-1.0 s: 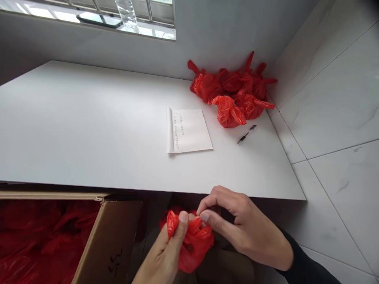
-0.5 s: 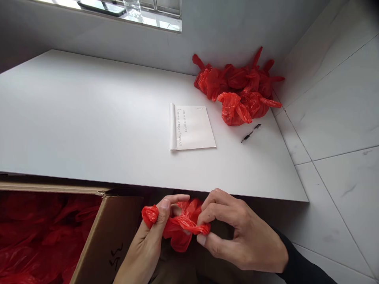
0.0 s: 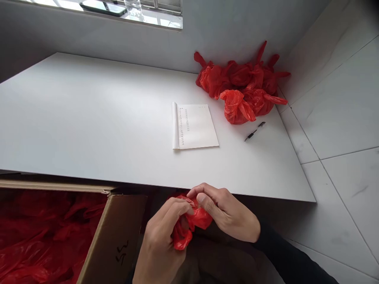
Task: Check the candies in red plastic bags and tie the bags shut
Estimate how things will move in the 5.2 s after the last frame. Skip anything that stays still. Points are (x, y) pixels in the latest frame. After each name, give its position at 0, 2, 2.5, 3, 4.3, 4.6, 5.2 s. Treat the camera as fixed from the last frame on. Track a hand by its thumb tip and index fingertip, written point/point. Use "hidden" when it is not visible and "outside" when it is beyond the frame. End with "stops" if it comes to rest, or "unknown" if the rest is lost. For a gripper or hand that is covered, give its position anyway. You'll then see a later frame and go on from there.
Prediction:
red plastic bag of candies: (189, 221) outside hidden hidden hidden hidden hidden
red plastic bag of candies: (237, 107) (237, 107) (237, 107) (237, 107) (215, 127) (205, 121) (206, 118)
left hand: (181, 220)/(196, 221) (25, 246)/outside unknown

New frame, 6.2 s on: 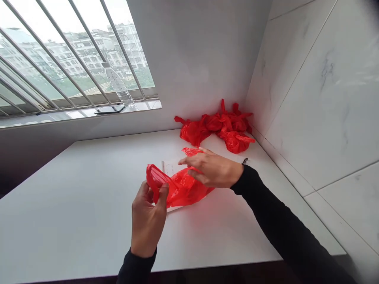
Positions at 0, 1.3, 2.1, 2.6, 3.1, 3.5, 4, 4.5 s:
red plastic bag of candies: (182, 188) (188, 199) (172, 201) (175, 204) (174, 203) (179, 199) stops
left hand: (167, 184)/(162, 189) (157, 199)/(163, 197) (145, 206)/(145, 194) (158, 210)/(160, 201) (156, 209)/(156, 197) (162, 209)/(160, 196) stops
right hand: (190, 170)/(180, 166) (199, 190)/(197, 186) (190, 192)/(189, 186) (181, 190)/(183, 191) (186, 196)/(183, 195) (201, 187)/(197, 180) (197, 170)/(197, 172) (194, 181)/(192, 182)

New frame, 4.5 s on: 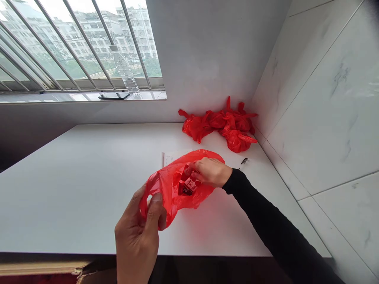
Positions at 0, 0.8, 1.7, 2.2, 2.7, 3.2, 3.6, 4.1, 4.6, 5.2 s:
left hand: (160, 195)/(158, 182) (161, 195)/(159, 181) (153, 190)/(146, 178) (153, 191)/(147, 181) (162, 193)/(154, 178) (167, 197)/(157, 180) (168, 196)/(157, 179) stops
right hand: (193, 174)/(191, 174) (200, 167)/(199, 165) (192, 169)/(188, 169) (188, 162)/(194, 170) (196, 163)/(197, 166) (198, 167)/(196, 167) (197, 173)/(198, 173) (193, 164)/(194, 164) (197, 169)/(197, 170) (195, 173)/(189, 171)

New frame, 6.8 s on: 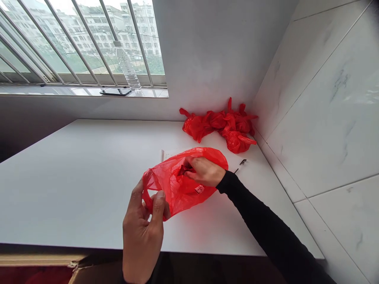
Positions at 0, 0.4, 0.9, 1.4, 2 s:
right hand: (188, 173)/(184, 169) (188, 166)/(189, 170) (202, 191)/(198, 186) (192, 169)/(186, 167) (197, 162)/(191, 163)

